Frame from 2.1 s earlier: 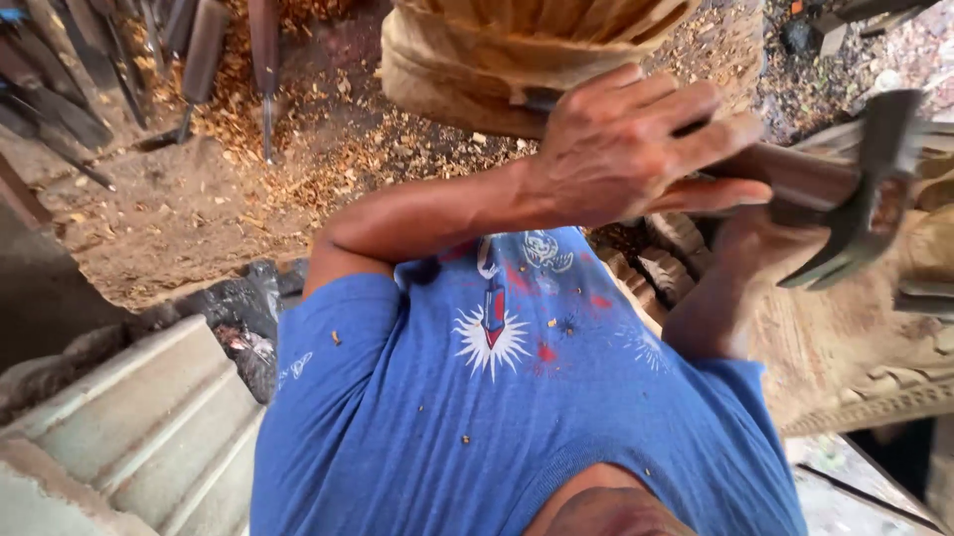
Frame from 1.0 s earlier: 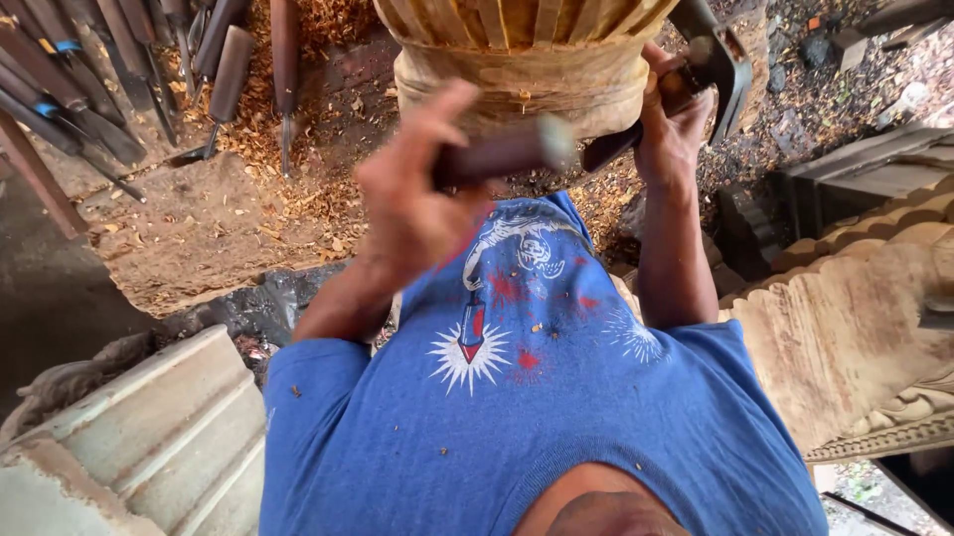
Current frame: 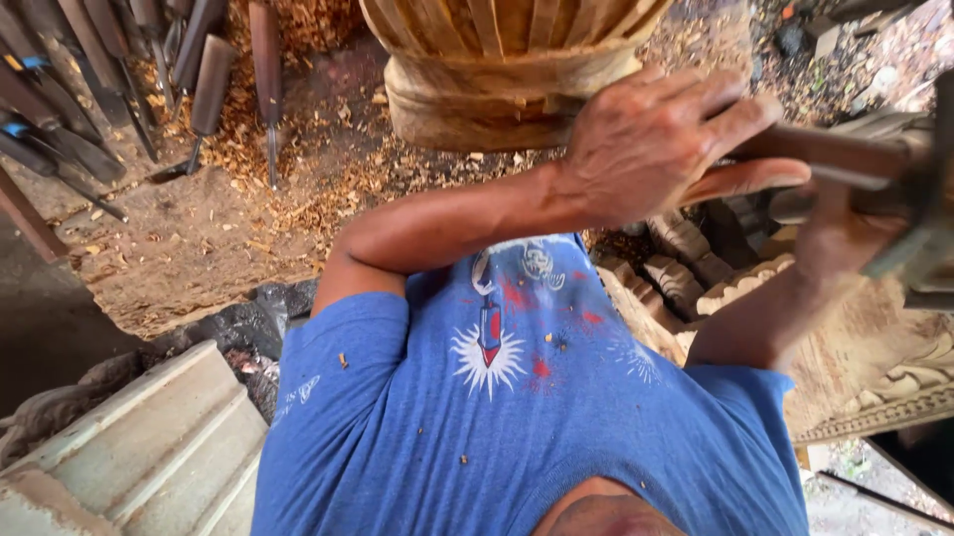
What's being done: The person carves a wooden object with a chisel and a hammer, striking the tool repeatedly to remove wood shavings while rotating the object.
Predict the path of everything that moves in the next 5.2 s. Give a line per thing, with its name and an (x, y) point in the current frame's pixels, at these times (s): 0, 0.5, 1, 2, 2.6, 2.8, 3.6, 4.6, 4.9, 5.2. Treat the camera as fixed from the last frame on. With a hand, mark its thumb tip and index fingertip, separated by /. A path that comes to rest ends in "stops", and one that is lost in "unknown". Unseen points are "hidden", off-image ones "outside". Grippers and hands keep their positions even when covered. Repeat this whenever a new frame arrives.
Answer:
chisel with dark wooden handle: (745, 140) (740, 138) (731, 136) (746, 161) (717, 157) (723, 167) (595, 248) (677, 223) (710, 181) (681, 169)
claw hammer: (912, 194) (890, 186) (888, 177) (924, 239) (871, 217) (909, 246) (718, 159) (793, 148) (938, 253) (927, 248)
left hand: (786, 182)/(765, 100) (796, 173)/(765, 101) (778, 175)/(743, 100) (776, 208)/(778, 121) (757, 206)/(740, 132) (759, 211)/(742, 132) (627, 290)/(621, 216) (725, 287)/(707, 195) (757, 240)/(718, 162) (746, 218)/(694, 142)
right hand: (843, 160)/(856, 152) (818, 166)/(897, 151) (808, 166)/(920, 150) (864, 190)/(904, 200) (909, 227)/(922, 211) (920, 200)/(913, 195) (661, 146)/(684, 133) (737, 158)/(743, 153) (927, 205)/(924, 202) (904, 215)/(891, 213)

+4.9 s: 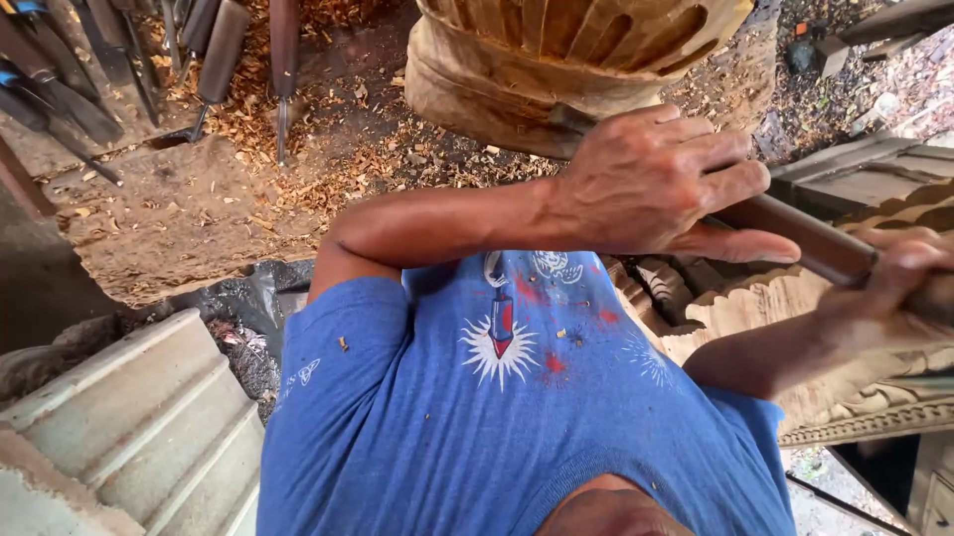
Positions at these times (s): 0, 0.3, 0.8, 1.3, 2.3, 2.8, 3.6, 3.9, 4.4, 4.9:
chisel with dark wooden handle: (730, 204) (704, 189) (744, 211) (742, 202) outside (446, 78) (724, 244) (751, 180) (760, 160) (742, 157)
claw hammer: (927, 295) (916, 289) (916, 306) (894, 289) (733, 149) (743, 106) (766, 127) (900, 243) (905, 249) (864, 232)
round carved wooden piece: (559, 63) (559, 63) (559, 63) (559, 63) (633, 54) (624, 64) (603, 49) stops
left hand: (771, 266)/(739, 186) (763, 244)/(719, 164) (795, 276)/(759, 187) (784, 261)/(748, 178) (461, 39)/outside (491, 107)/(467, 101) (747, 290)/(766, 218) (778, 235)/(765, 152) (796, 210)/(772, 128) (789, 201)/(755, 126)
right hand: (923, 249)/(920, 245) (898, 255)/(886, 252) (871, 265)/(856, 262) (919, 262)/(921, 258) (698, 123)/(721, 92) (689, 94)/(703, 58) (708, 120)/(720, 97) (831, 210)/(853, 204) (891, 208)/(903, 212) (943, 220)/(922, 233)

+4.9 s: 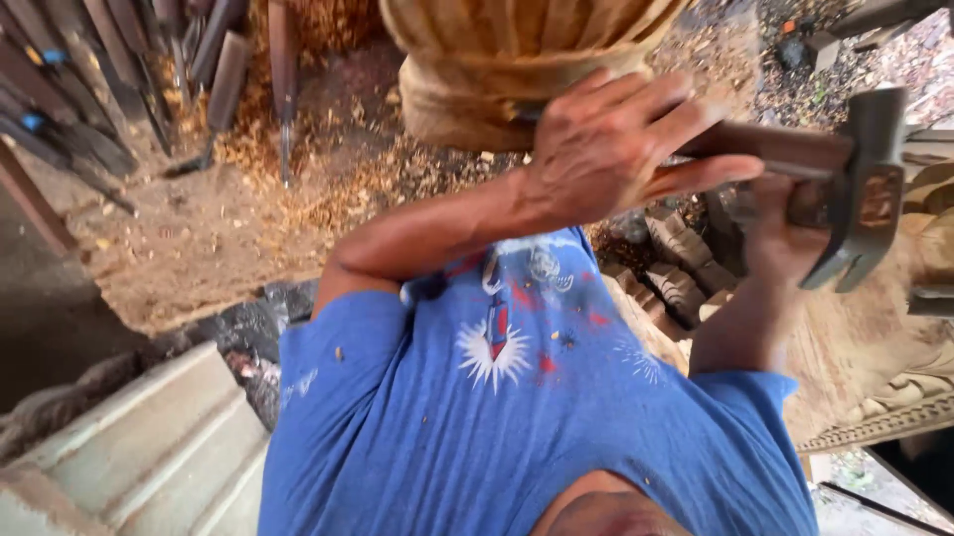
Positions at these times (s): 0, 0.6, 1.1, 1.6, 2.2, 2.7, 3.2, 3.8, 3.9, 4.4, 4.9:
chisel with dark wooden handle: (701, 137) (689, 147) (666, 133) (703, 212) (686, 161) (681, 169) (674, 169) (657, 156) (653, 158) (406, 48) (427, 92)
claw hammer: (847, 199) (869, 214) (806, 197) (867, 184) (934, 250) (910, 252) (886, 254) (905, 243) (904, 248) (724, 69) (732, 41)
round carved wooden piece: (525, 63) (525, 63) (525, 63) (525, 63) (525, 63) (525, 63) (525, 63) (525, 63) (525, 63) (568, 63) (572, 65)
left hand: (751, 175)/(709, 106) (743, 188)/(707, 113) (721, 178)/(680, 105) (738, 264)/(716, 189) (733, 205)/(690, 135) (733, 220)/(695, 141) (727, 215)/(683, 143) (725, 198)/(672, 130) (706, 199)/(653, 136) (455, 88)/(418, 29) (486, 122)/(435, 66)
right hand: (923, 180)/(904, 195) (875, 181)/(889, 193) (816, 164)/(847, 176) (810, 139)/(862, 147) (931, 232)/(907, 217) unknown

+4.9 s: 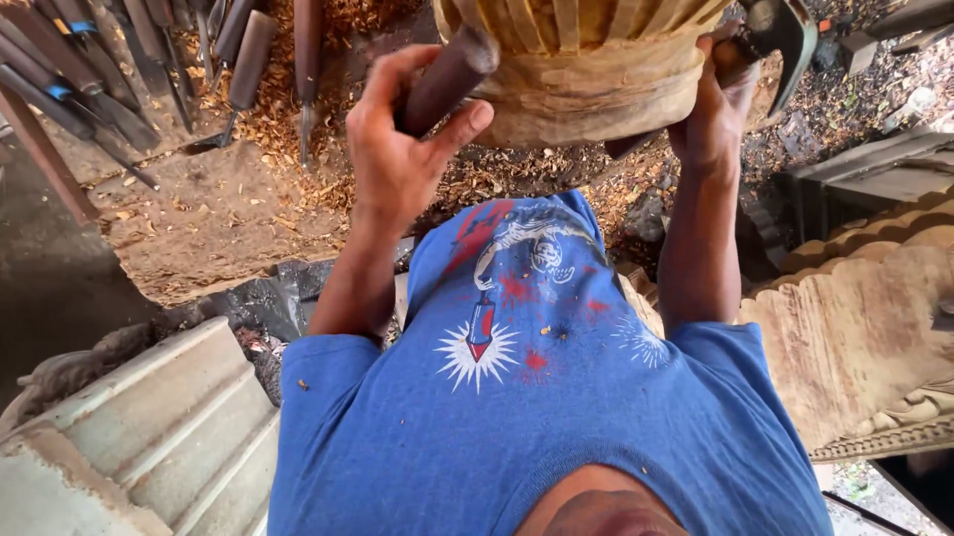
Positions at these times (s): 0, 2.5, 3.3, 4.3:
chisel with dark wooden handle: (440, 86) (697, 142) (693, 126) (648, 148)
claw hammer: (753, 48) hidden (915, 197) (905, 234)
round carved wooden piece: (584, 63) (511, 37) stops
left hand: (497, 119)/(449, 61) (752, 182)/(714, 104) (750, 172)/(710, 91) (717, 203)/(656, 132)

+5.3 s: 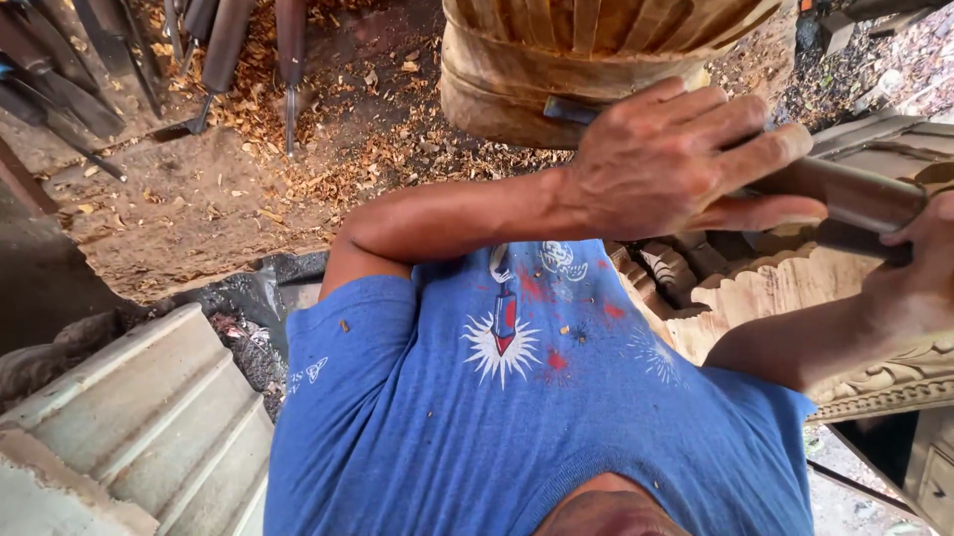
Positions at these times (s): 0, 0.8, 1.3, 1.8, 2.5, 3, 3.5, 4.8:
chisel with dark wooden handle: (753, 171) (740, 163) (725, 184) (732, 195) (716, 197) (723, 194) (701, 203) (683, 213)
claw hammer: (879, 246) (883, 239) (934, 278) (934, 232) (901, 223) (942, 291) (895, 287) (897, 286)
left hand: (804, 232)/(801, 139) (795, 229)/(764, 143) (775, 232)/(758, 149) (777, 261)/(765, 168) (758, 257)/(745, 172) (766, 252)/(748, 168) (746, 269)/(724, 182) (745, 285)/(702, 198)
right hand: (926, 213)/(919, 211) (894, 208)/(934, 234) (944, 249)/(912, 239) outside (933, 215)/(944, 222) (923, 234)/(913, 240) (887, 222)/(890, 234) (889, 249)/(882, 247)

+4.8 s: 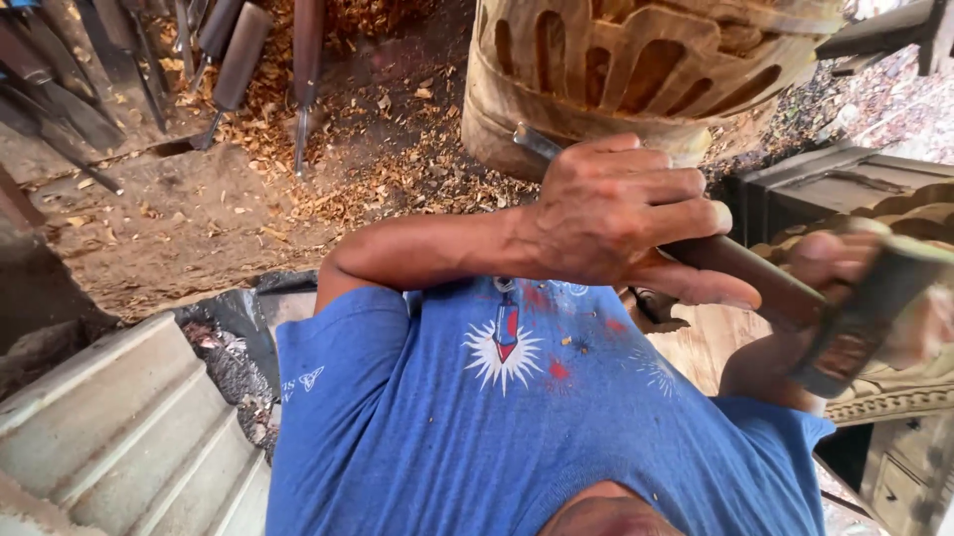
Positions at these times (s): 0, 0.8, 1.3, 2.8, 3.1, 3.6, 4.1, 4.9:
chisel with dark wooden handle: (686, 241) (685, 243) (684, 308) (504, 215) (664, 280) (743, 245) (724, 296) (720, 275)
claw hammer: (865, 310) (883, 322) (909, 263) (809, 265) (786, 248) (866, 321) (796, 287) (781, 298)
left hand: (743, 311)/(704, 228) (735, 309)/(706, 223) (726, 374)/(694, 282) (548, 227)/(533, 145) (693, 333)/(700, 252) (783, 293)/(743, 225) (721, 311)/(748, 271) (720, 303)/(734, 238)
right hand: (857, 275)/(850, 273) (915, 305)/(894, 303) (947, 305)/(921, 306) (758, 226)/(777, 238) (733, 225)/(762, 230) (799, 255)/(830, 267) (754, 241)/(771, 251) (742, 262)/(755, 258)

